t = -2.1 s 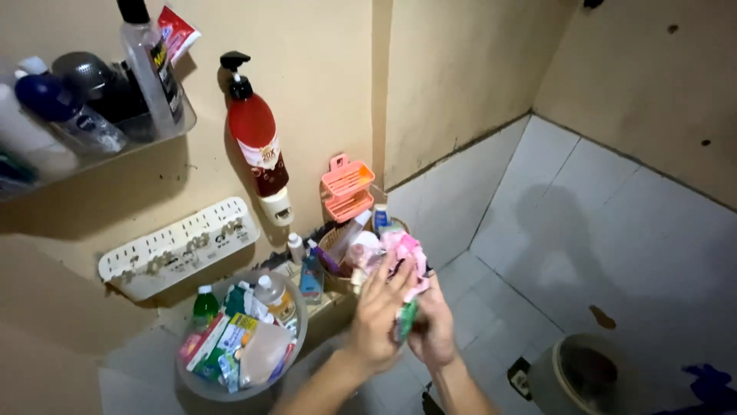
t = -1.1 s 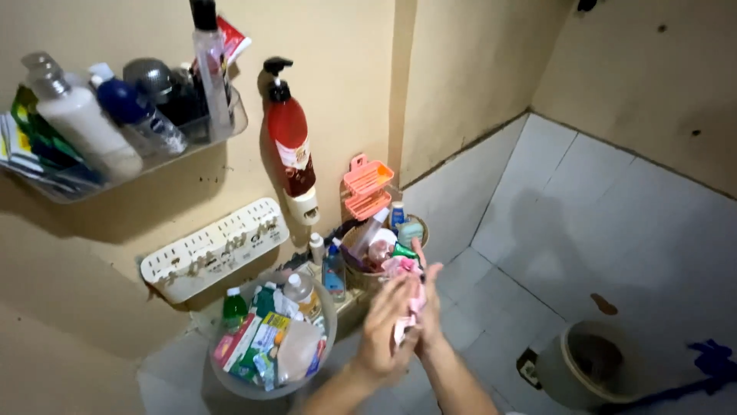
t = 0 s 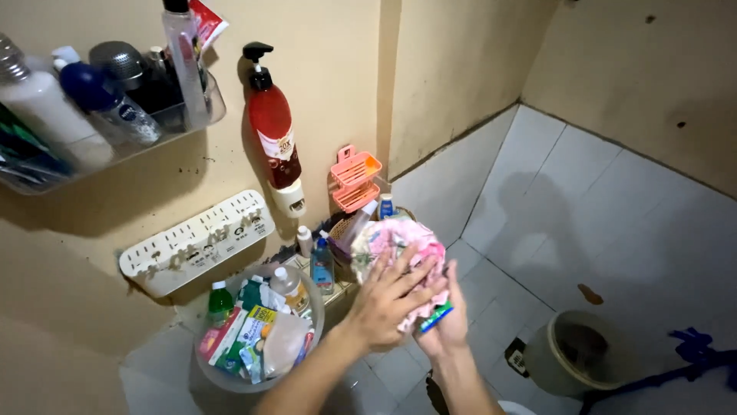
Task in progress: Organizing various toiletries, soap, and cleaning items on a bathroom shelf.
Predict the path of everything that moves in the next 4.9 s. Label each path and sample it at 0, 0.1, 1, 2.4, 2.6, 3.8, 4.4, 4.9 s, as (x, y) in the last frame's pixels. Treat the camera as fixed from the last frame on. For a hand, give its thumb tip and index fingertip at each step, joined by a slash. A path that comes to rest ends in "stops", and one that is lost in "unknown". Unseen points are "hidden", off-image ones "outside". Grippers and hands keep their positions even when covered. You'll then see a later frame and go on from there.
pink floral cloth: (398, 259) (413, 272) (386, 234) (163, 274) outside outside outside outside
green, white and yellow sachet: (433, 314) (433, 310) (433, 279) (190, 221) outside (3, 144) (4, 143) (17, 140)
left hand: (426, 315)/(444, 287) (432, 317)/(449, 282) (422, 292)/(434, 268) (199, 216)/(193, 200) outside outside outside outside
right hand: (462, 265)/(416, 250) (480, 263)/(419, 247) (493, 253)/(419, 234) (293, 236)/(240, 133) (32, 195)/(45, 137) (6, 198)/(15, 154) outside/(8, 139) (14, 220)/outside

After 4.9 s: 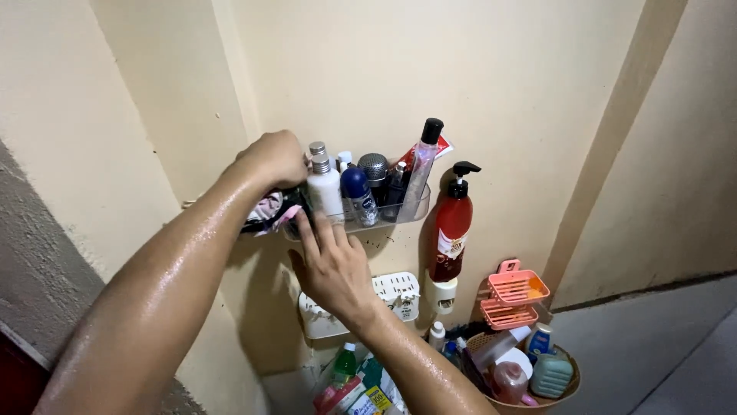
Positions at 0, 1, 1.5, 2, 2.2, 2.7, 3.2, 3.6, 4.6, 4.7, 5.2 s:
pink floral cloth: (265, 212) (258, 221) (298, 414) (394, 366) (442, 371) (516, 374) (520, 375) outside outside outside (516, 394)
green, white and yellow sachet: (368, 402) (368, 402) (368, 402) (424, 384) outside outside outside outside outside outside outside
left hand: (302, 174)/(289, 165) (290, 171)/(284, 165) (299, 386)/(293, 392) (394, 399)/(393, 361) outside/(482, 406) outside outside outside outside/(507, 403) outside/(505, 397) outside/(539, 406)
right hand: (292, 257)/(303, 209) (334, 280)/(338, 254) (380, 397)/(388, 388) (448, 371)/(416, 359) (515, 388)/(460, 365) outside/(537, 379) outside/(560, 406) outside/(557, 389) outside/(563, 411) outside outside

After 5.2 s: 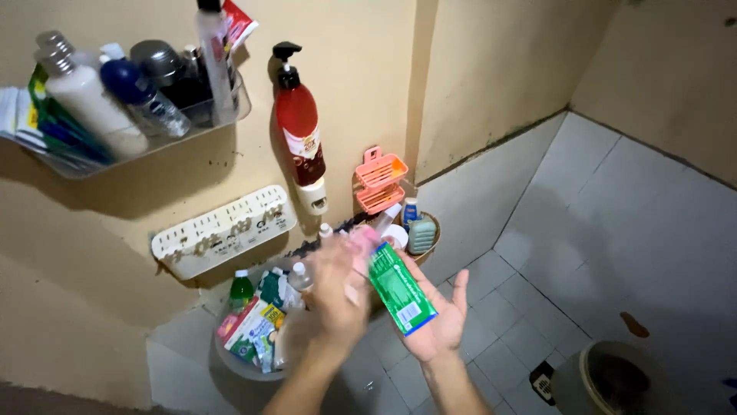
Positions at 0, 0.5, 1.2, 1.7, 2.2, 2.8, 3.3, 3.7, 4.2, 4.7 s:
pink floral cloth: (350, 251) (374, 235) (393, 284) (358, 260) (214, 271) outside (14, 153) (2, 153) (7, 154) (9, 148)
green, white and yellow sachet: (400, 289) (412, 292) (380, 246) (316, 239) (226, 228) (33, 107) (58, 115) (57, 117) stops
left hand: (367, 273)/(370, 254) (398, 290)/(401, 273) (385, 275)/(389, 258) (371, 285)/(374, 259) (226, 217)/(222, 214) (27, 92)/outside (29, 78)/outside (31, 96)/(1, 87) (25, 87)/(4, 79) (9, 88)/(3, 83)
right hand: (467, 268)/(396, 252) (479, 273)/(403, 257) (469, 268)/(393, 252) (439, 249)/(363, 242) (320, 226)/(244, 163) (34, 210)/(35, 125) (40, 172)/(29, 116) (51, 180)/(50, 123) stops

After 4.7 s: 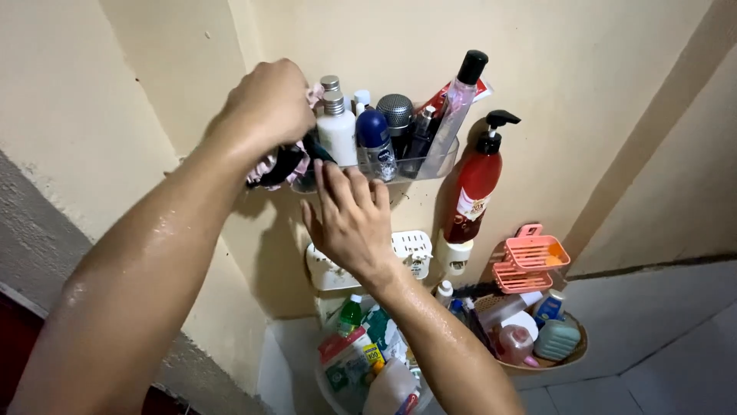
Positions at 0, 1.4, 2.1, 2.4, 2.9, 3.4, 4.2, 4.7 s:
pink floral cloth: (280, 164) (272, 165) (279, 167) (266, 191) (278, 186) (277, 179) (315, 380) (386, 331)
green, white and yellow sachet: (355, 365) (355, 365) (355, 365) (355, 365) (355, 365) (355, 365) (354, 379) (412, 334)
left hand: (301, 118)/(297, 112) (296, 114)/(306, 101) (306, 123)/(295, 112) (319, 155)/(309, 147) (304, 146)/(303, 140) (295, 133)/(305, 130) (306, 325)/(304, 331) (406, 374)/(410, 347)
right hand: (305, 204)/(321, 161) (325, 163)/(334, 160) (329, 169)/(324, 154) (332, 157)/(340, 160) (330, 169)/(330, 163) (328, 187)/(326, 159) (372, 350)/(375, 345) (451, 345)/(404, 317)

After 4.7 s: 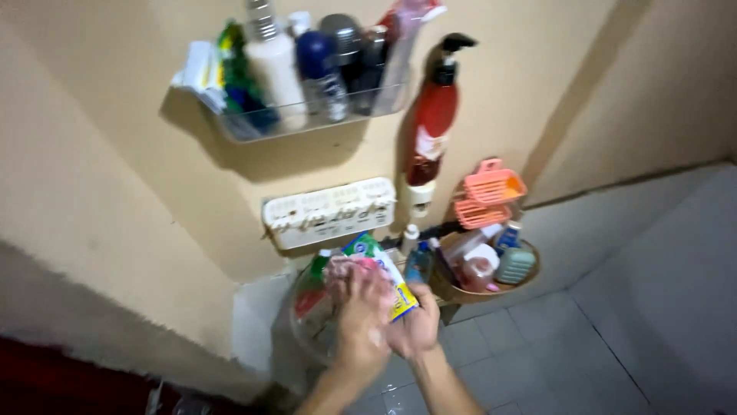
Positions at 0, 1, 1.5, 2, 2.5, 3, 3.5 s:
pink floral cloth: (357, 277) (466, 280) (476, 299) (498, 335) (419, 333) (431, 337) (431, 279)
green, white and yellow sachet: (383, 277) (483, 331) (507, 341) (491, 302) (467, 313) (476, 332) (466, 337)
left hand: (380, 315)/(382, 288) (518, 378)/(540, 348) (500, 350)/(517, 324) (517, 395)/(538, 361) (470, 352)/(461, 341) (462, 354)/(465, 329) (448, 318)/(454, 307)
right hand: (422, 282)/(375, 261) (573, 343)/(484, 303) (601, 348)/(500, 298) (587, 349)/(514, 316) (513, 329)/(515, 288) (564, 336)/(482, 297) (554, 333)/(469, 296)

